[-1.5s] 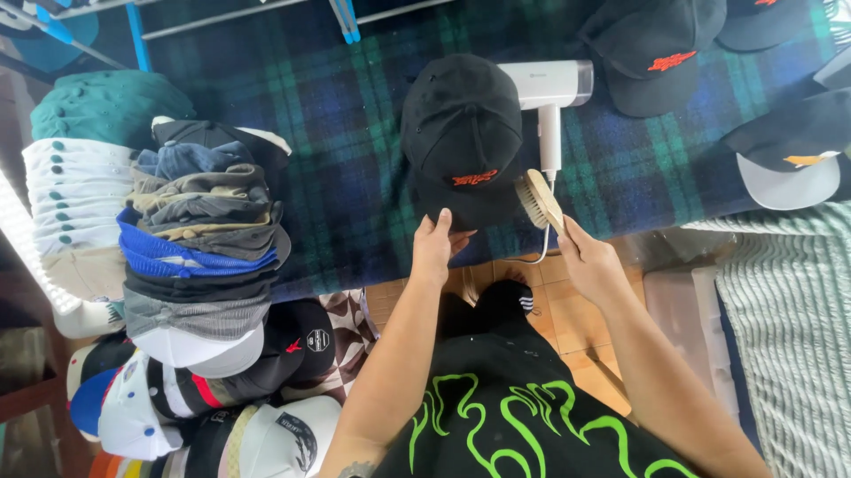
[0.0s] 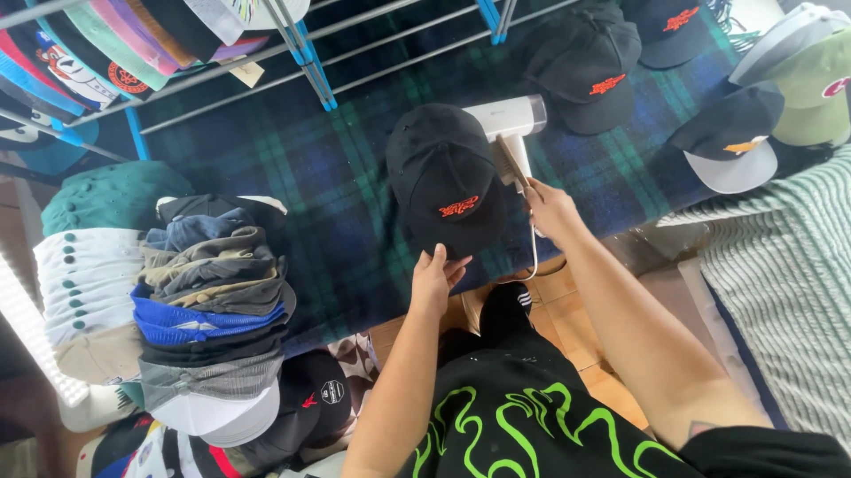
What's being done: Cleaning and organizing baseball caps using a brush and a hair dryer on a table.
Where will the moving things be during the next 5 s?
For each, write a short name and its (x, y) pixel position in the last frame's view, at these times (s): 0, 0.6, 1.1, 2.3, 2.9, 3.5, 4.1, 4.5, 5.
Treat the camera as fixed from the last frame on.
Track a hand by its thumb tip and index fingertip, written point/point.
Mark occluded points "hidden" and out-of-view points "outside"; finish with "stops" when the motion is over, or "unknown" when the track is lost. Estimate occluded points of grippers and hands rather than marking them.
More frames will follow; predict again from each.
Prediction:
wooden brush: (513, 166) (472, 95) (405, 145) (505, 122) (512, 161) (511, 163) (561, 171) (591, 166) (591, 166)
white hair dryer / steamer: (507, 121) (507, 121) (507, 121) (507, 121) (507, 121) (507, 121) (507, 121) (507, 121) (529, 108)
left hand: (440, 244)/(438, 240) (441, 246)/(439, 245) (448, 236)/(442, 238) (448, 230)/(438, 235) (453, 226)/(440, 232) (451, 223)/(441, 226) (450, 245)/(443, 248) (432, 260)/(430, 259) (416, 233)/(413, 234)
right hand: (527, 189)/(524, 179) (503, 99)/(490, 91) (432, 119)/(414, 133) (541, 130)/(528, 123) (532, 188)/(526, 173) (528, 202)/(526, 181) (574, 194)/(577, 183) (523, 180)/(539, 148) (548, 170)/(541, 154)

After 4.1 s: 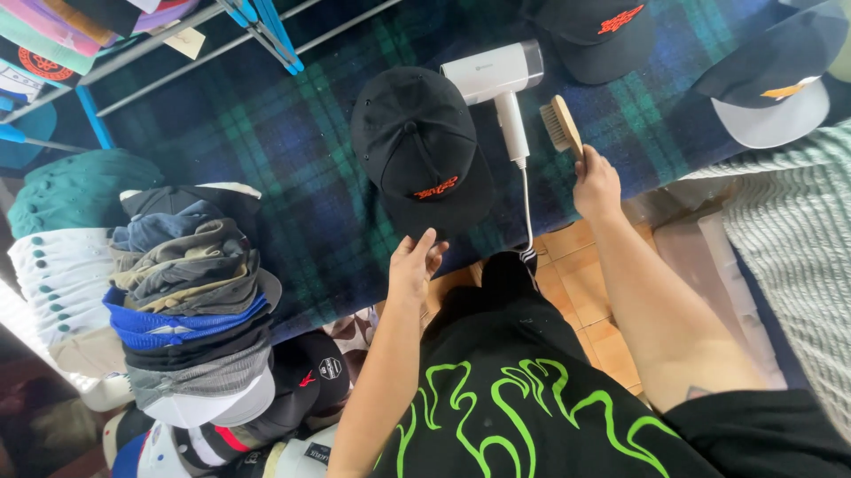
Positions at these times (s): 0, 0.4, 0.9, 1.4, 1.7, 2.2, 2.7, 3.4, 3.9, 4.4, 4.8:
black cap with red lettering: (419, 150) (419, 154) (419, 154) (434, 133) (432, 130) (433, 130) (435, 127) (438, 144) (438, 149) (467, 180) (448, 148)
wooden brush: (565, 130) (600, 123) stops
white hair dryer / steamer: (493, 73) (493, 73) (525, 55) (520, 50) (513, 36) (500, 11) outside (374, 49) (277, 107) (301, 220) (290, 125)
left hand: (434, 230)/(429, 231) (418, 243)/(416, 242) (396, 219)/(395, 218) (418, 119)/(372, 114) (418, 111)/(372, 109) (419, 112)/(373, 108) (421, 109)/(373, 107) (392, 155)/(359, 149) (398, 211)/(391, 201) (434, 225)/(422, 213) (419, 233)/(418, 224)
right hand: (579, 158)/(583, 144) (519, 146)/(536, 108) (547, 133)/(541, 112) (544, 124)/(542, 87) (547, 107)/(542, 68) (550, 74)/(538, 31) (545, 46)/(526, 5) (480, 51)/(415, 23) (366, 85)/(294, 79) (341, 197)/(336, 192) (310, 115)/(307, 97)

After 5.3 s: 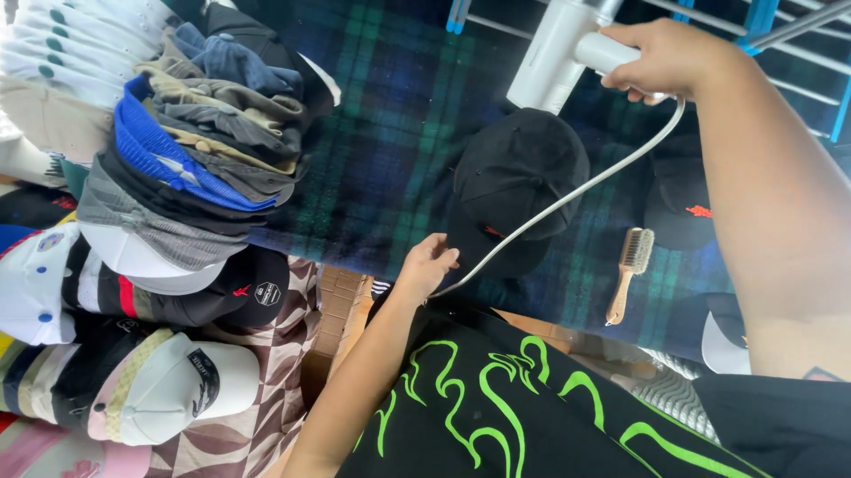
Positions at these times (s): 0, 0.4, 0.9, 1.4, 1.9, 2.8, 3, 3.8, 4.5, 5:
white hair dryer / steamer: (556, 50) (640, 94) (658, 137) (644, 154) (632, 203) (557, 285) (566, 280) (548, 281) (441, 255) (476, 291)
left hand: (454, 250)/(448, 237) (456, 240)/(453, 238) (473, 250)/(464, 245) (485, 248)/(473, 247) (481, 235)/(464, 228) (476, 239)/(465, 225) (470, 245)/(466, 234) (471, 249)/(475, 243) (426, 230)/(433, 235) (449, 232)/(451, 224)
right hand: (612, 86)/(599, 32) (651, 160)/(674, 113) (657, 202)/(680, 164) (643, 214)/(648, 194) (605, 256)/(612, 240) (503, 306)/(515, 301) (515, 293)/(521, 291) (499, 288)/(501, 283) (427, 298)/(445, 274) (465, 331)/(470, 319)

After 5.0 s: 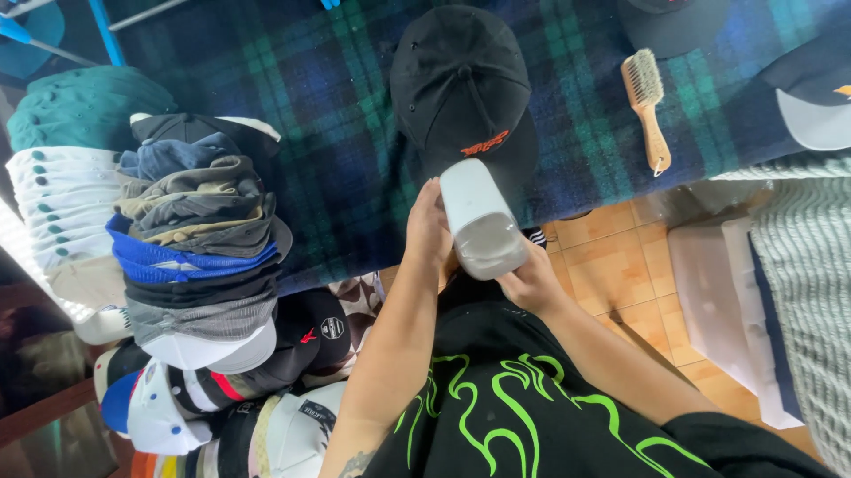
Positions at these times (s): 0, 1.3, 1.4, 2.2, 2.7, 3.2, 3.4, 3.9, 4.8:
black cap with red lettering: (463, 96) (460, 99) (460, 101) (459, 96) (458, 99) (456, 105) (456, 109) (457, 115) (450, 91)
white hair dryer / steamer: (480, 218) (589, 83) (592, 73) (450, 197) (446, 197) (582, 123) (598, 85) (563, 43) (557, 50)
left hand: (440, 182)/(442, 175) (444, 171)/(460, 178) (444, 175)/(462, 177) (410, 196)/(446, 181) (420, 193)/(440, 181) (438, 182)/(446, 178) (442, 178)/(441, 178) (440, 177)/(432, 173) (431, 159)/(416, 143)
right hand: (491, 260)/(489, 246) (576, 128)/(570, 132) (578, 117)/(571, 124) (462, 234)/(477, 224) (465, 239)/(481, 218) (574, 176)/(579, 181) (593, 130)/(586, 136) (567, 89)/(552, 92) (517, 135)/(517, 113)

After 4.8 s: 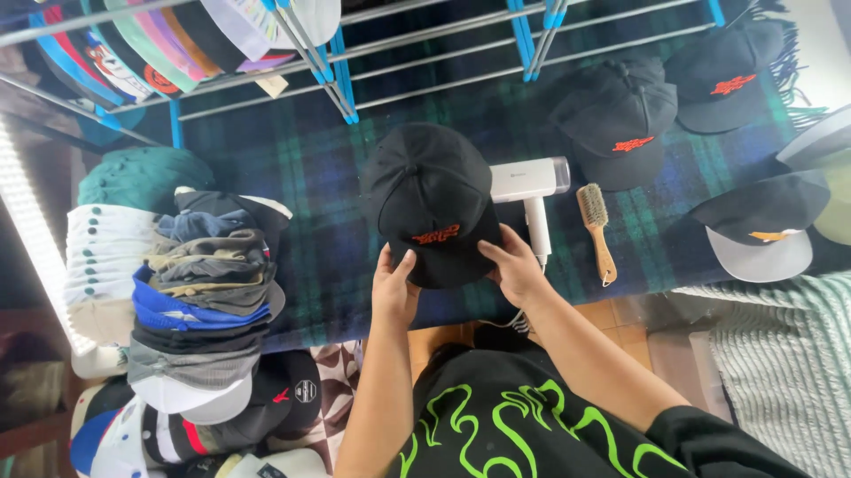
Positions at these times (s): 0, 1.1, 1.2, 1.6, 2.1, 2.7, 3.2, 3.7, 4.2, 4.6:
black cap with red lettering: (431, 203) (531, 322) (539, 330) (555, 311) (725, 159) (735, 86) (715, 93) (714, 91) (710, 86) (716, 81)
left hand: (410, 253)/(401, 238) (523, 348)/(518, 324) (526, 326)/(523, 328) (524, 209)/(551, 231) (657, 77)/(707, 94) (705, 114)/(670, 113) (676, 129)/(649, 120) (697, 125)/(668, 112) (687, 127)/(650, 126) (705, 124)/(672, 115)
right hand: (480, 243)/(482, 226) (579, 287)/(593, 268) (596, 289)/(606, 268) (595, 326)/(590, 303) (783, 174)/(742, 168) (772, 109)/(791, 115) (746, 125)/(775, 110) (729, 134)/(730, 120) (730, 120)/(750, 95) (747, 112)/(767, 83)

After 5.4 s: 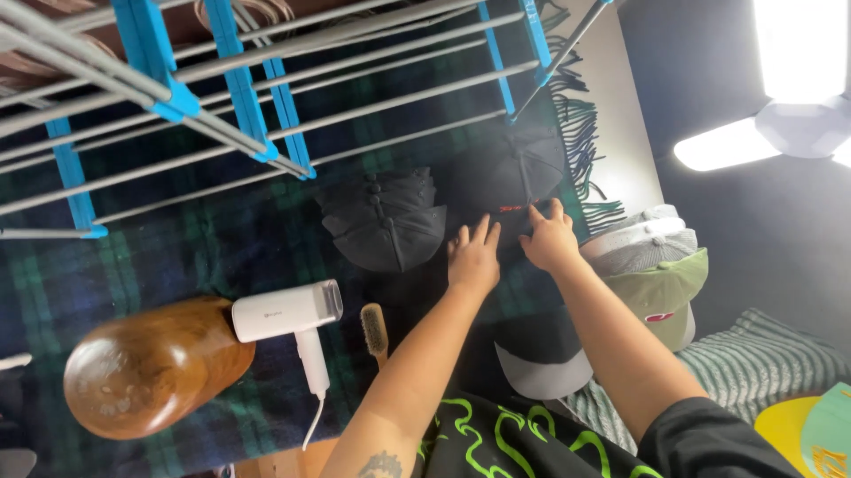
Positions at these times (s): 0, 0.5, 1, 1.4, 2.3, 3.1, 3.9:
black cap with red lettering: (392, 246) (392, 246) (403, 278) (343, 417) outside (156, 365) (123, 416)
left hand: (490, 262)/(496, 228) (400, 295)/(371, 276) (365, 306)/(352, 284) (225, 458)/(281, 411) outside (86, 310)/(96, 293) (107, 437)/(112, 412)
right hand: (522, 240)/(533, 207) (450, 274)/(462, 253) (439, 293)/(443, 269) (396, 339)/(395, 329) (219, 422)/(217, 411) (199, 382)/(195, 355) (160, 463)/(185, 408)

